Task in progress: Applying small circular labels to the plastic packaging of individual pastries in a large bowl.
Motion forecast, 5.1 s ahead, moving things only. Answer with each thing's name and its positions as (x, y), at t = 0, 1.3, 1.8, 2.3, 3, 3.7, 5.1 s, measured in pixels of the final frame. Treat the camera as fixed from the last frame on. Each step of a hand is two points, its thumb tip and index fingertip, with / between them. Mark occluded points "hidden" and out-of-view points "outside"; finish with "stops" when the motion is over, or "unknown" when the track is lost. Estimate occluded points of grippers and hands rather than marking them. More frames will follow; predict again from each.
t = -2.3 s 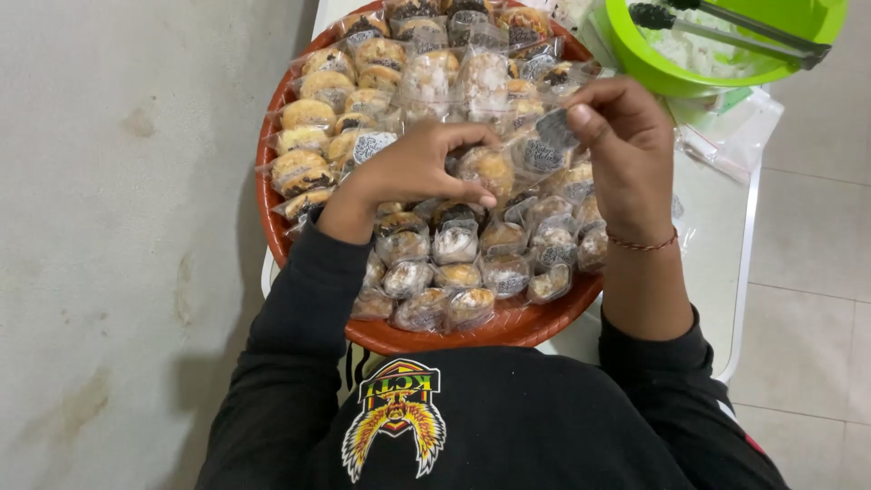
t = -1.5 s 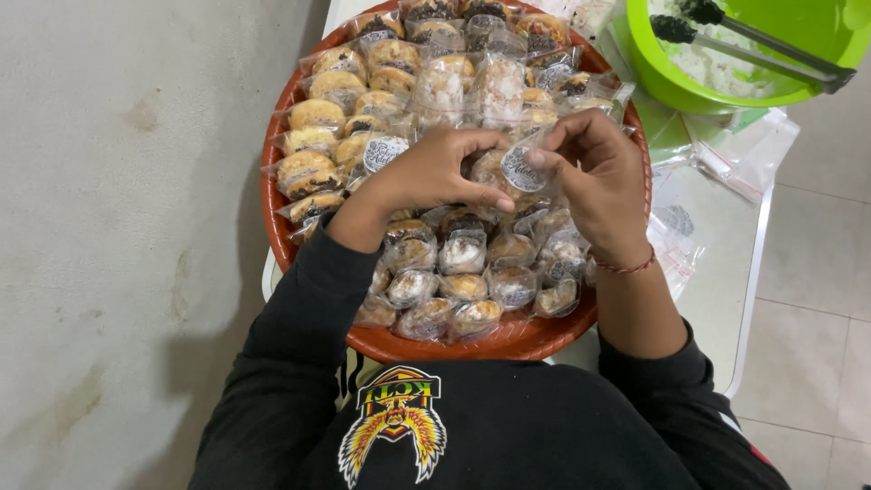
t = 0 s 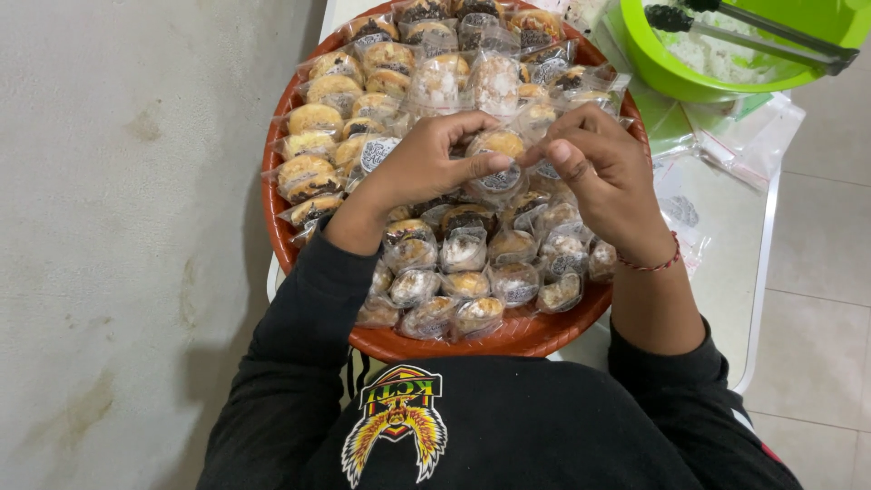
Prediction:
bagged golden pastry: (498, 157) (319, 152) (315, 144) stops
bagged sugar-dusted pastry: (435, 88) (435, 88) (435, 88) (434, 90) (435, 53) (424, 52) (424, 52)
round printed label: (499, 176) (326, 155) (317, 148) stops
left hand: (501, 161)/(503, 140) (324, 129)/(292, 98) (427, 66)/(416, 54) (432, 100)/(405, 84) (447, 72)/(397, 13) stops

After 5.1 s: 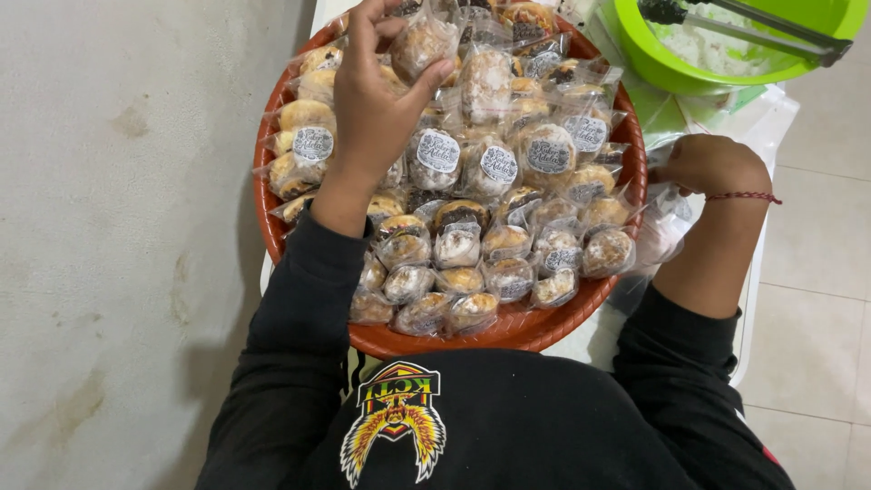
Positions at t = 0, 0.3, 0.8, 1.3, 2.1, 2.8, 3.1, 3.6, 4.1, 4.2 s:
bagged sugar-dusted pastry: (425, 46) (426, 46) (427, 48) (496, 121) (515, 169) (518, 193) (516, 193) (518, 192) (518, 175) (517, 178)
round printed label: hidden hidden (673, 160) (676, 136) (639, 106) (588, 162) (576, 181) (542, 192) (535, 175) (534, 180)
left hand: (448, 66)/(396, 9) (450, 66)/(400, 11) (452, 67)/(399, 9) (501, 156)/(504, 109) (515, 202)/(529, 158) (505, 222)/(536, 165) (503, 224)/(529, 153) (507, 225)/(536, 175) (508, 213)/(542, 146) (506, 216)/(540, 152)
right hand: (637, 178)/(672, 195) (651, 175)/(670, 195) (690, 149)/(688, 162) (694, 127)/(703, 121) (681, 83)/(643, 82) (608, 138)/(604, 102) (586, 166)/(573, 128) (558, 177)/(578, 141) (564, 151)/(567, 144) (561, 177)/(561, 166)

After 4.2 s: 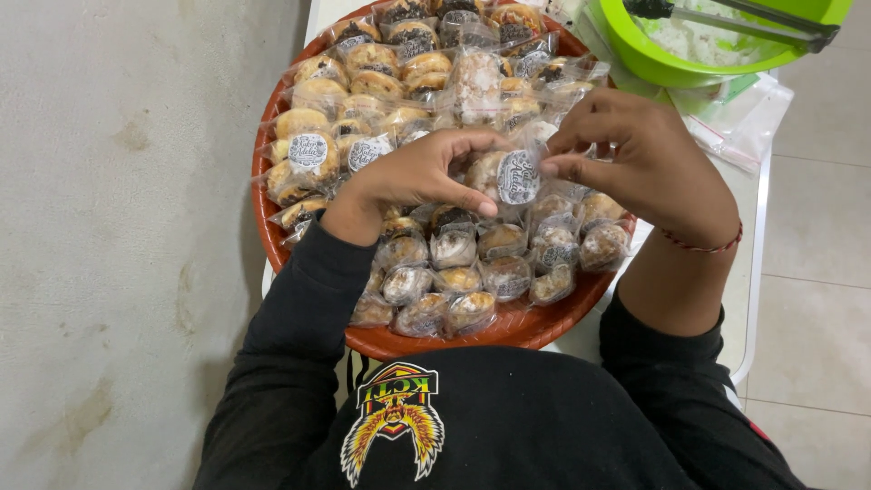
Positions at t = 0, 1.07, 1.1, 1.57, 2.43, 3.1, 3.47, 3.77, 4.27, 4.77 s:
bagged sugar-dusted pastry: (499, 176) (502, 180) (503, 179) (497, 152) (479, 119) (524, 158) (634, 134) (597, 166) stops
round printed label: (517, 177) (510, 189) (510, 186) (501, 159) (477, 144) hidden hidden hidden (598, 183) (599, 178)
left hand: (492, 213)/(524, 149) (498, 203)/(525, 157) (499, 198)/(527, 160) (497, 168)/(514, 120) (485, 141)/(493, 104) (525, 188)/(510, 76) (501, 130)/(496, 79) (464, 93)/(459, 60) (453, 86)/(447, 60) (473, 98)/(438, 33)
right hand: (542, 172)/(542, 161) (530, 174)/(532, 172) (532, 166)/(533, 167) (561, 134)/(527, 142) (587, 134)/(590, 98) (513, 195)/(521, 120) (638, 167)/(643, 103) (626, 178)/(616, 164) (619, 168)/(612, 141) (689, 155)/(734, 108)

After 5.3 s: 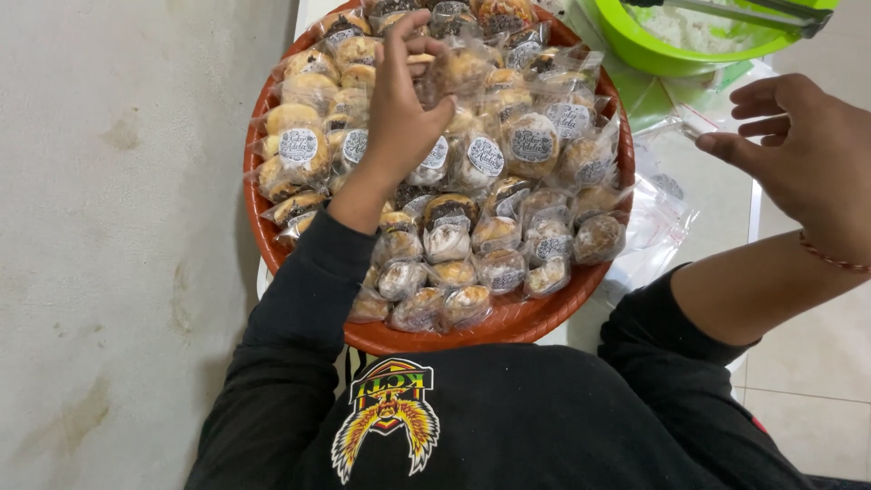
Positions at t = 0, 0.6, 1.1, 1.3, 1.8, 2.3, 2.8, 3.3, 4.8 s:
bagged sugar-dusted pastry: (456, 75) (438, 21) (402, 35) (403, 36) (412, 29) (393, 38) (403, 33) (476, 109) (482, 163)
round printed label: hidden hidden hidden hidden hidden hidden hidden (640, 86) (556, 142)
left hand: (450, 97)/(428, 21) (430, 62)/(393, 5) (427, 67)/(397, 21) (427, 68)/(397, 22) (429, 69)/(399, 21) (420, 66)/(396, 22) (427, 68)/(403, 22) (490, 135)/(490, 90) (489, 165)/(513, 133)
right hand: (697, 144)/(746, 98) (665, 125)/(651, 127) (673, 136)/(684, 131) (677, 137)/(671, 153) (656, 149)/(651, 144) (647, 157)/(649, 156) (670, 130)/(663, 129) (672, 66)/(677, 65) (571, 130)/(592, 90)

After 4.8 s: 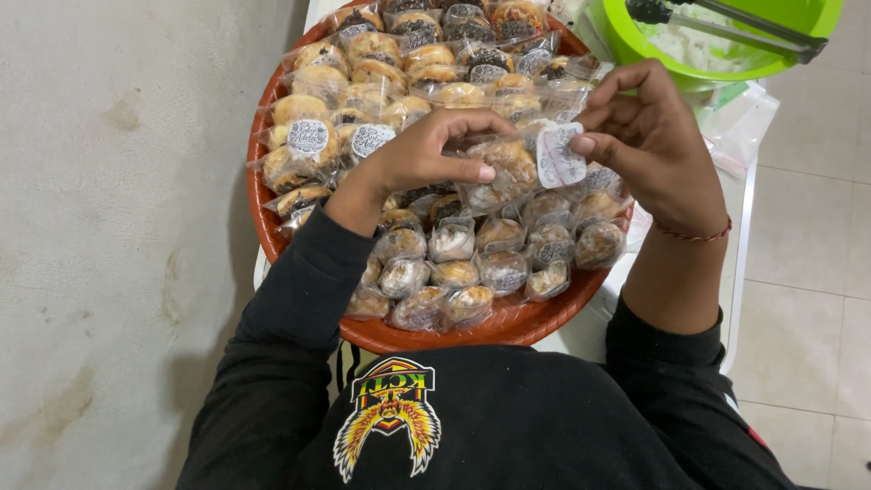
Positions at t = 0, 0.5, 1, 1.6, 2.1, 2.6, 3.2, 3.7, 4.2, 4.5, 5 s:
bagged sugar-dusted pastry: (504, 171) (500, 175) (506, 161) (502, 136) (503, 143) (501, 145) (502, 140) (504, 139) (512, 127) (514, 118) (510, 130)
round printed label: (561, 154) (542, 172) (535, 150) (529, 121) (519, 140) (511, 148) (507, 144) (510, 146) (511, 140) stops
left hand: (495, 173)/(518, 143) (496, 180)/(519, 147) (497, 168)/(521, 138) (499, 145)/(517, 111) (500, 146)/(514, 116) (499, 147)/(511, 110) (495, 143)/(497, 111) (498, 146)/(496, 114) (500, 145)/(502, 101) (510, 129)/(520, 77) (505, 115)/(514, 92)
right hand: (577, 143)/(599, 106) (560, 163)/(584, 118) (580, 122)/(571, 131) (607, 111)/(556, 100) (590, 117)/(539, 117) (581, 126)/(530, 126) (596, 100)/(631, 74) (586, 118)/(644, 35) (520, 159)/(554, 58) (521, 132)/(526, 87) (533, 114)/(526, 100)

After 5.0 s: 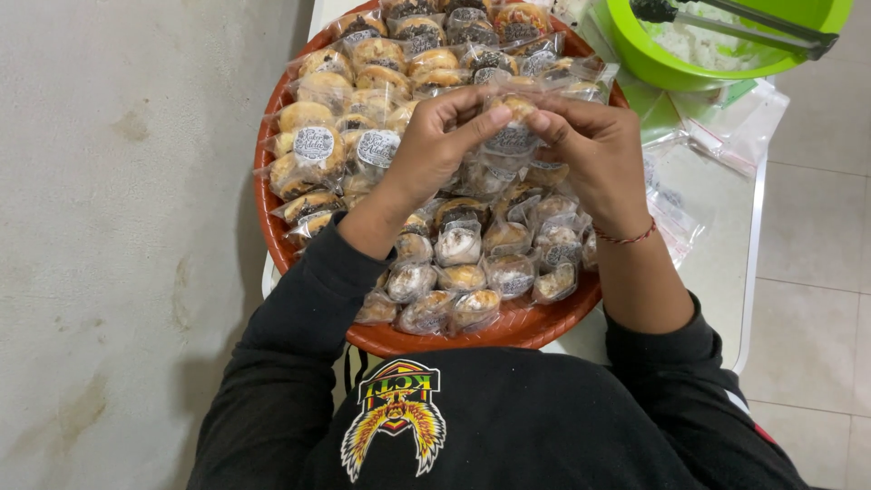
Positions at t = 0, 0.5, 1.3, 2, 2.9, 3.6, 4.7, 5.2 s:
bagged sugar-dusted pastry: (509, 132) (505, 138) (516, 132) (514, 128) (492, 129) (491, 152) (495, 171) (491, 174)
round printed label: (509, 139) (506, 142) (518, 135) (517, 131) (490, 132) (482, 161) hidden (484, 183)
left hand: (503, 117)/(513, 94) (492, 100)/(514, 107) (499, 109)/(498, 100) (477, 91)/(479, 70) (478, 91)/(501, 84) (493, 115)/(508, 113) (518, 145)/(510, 136) (507, 131)/(505, 136)
right hand: (532, 116)/(524, 102) (532, 114)/(528, 109) (537, 108)/(539, 98) (543, 104)/(540, 100) (552, 115)/(570, 130) (575, 108)/(565, 76) (526, 136)/(543, 86) (568, 101)/(564, 87)

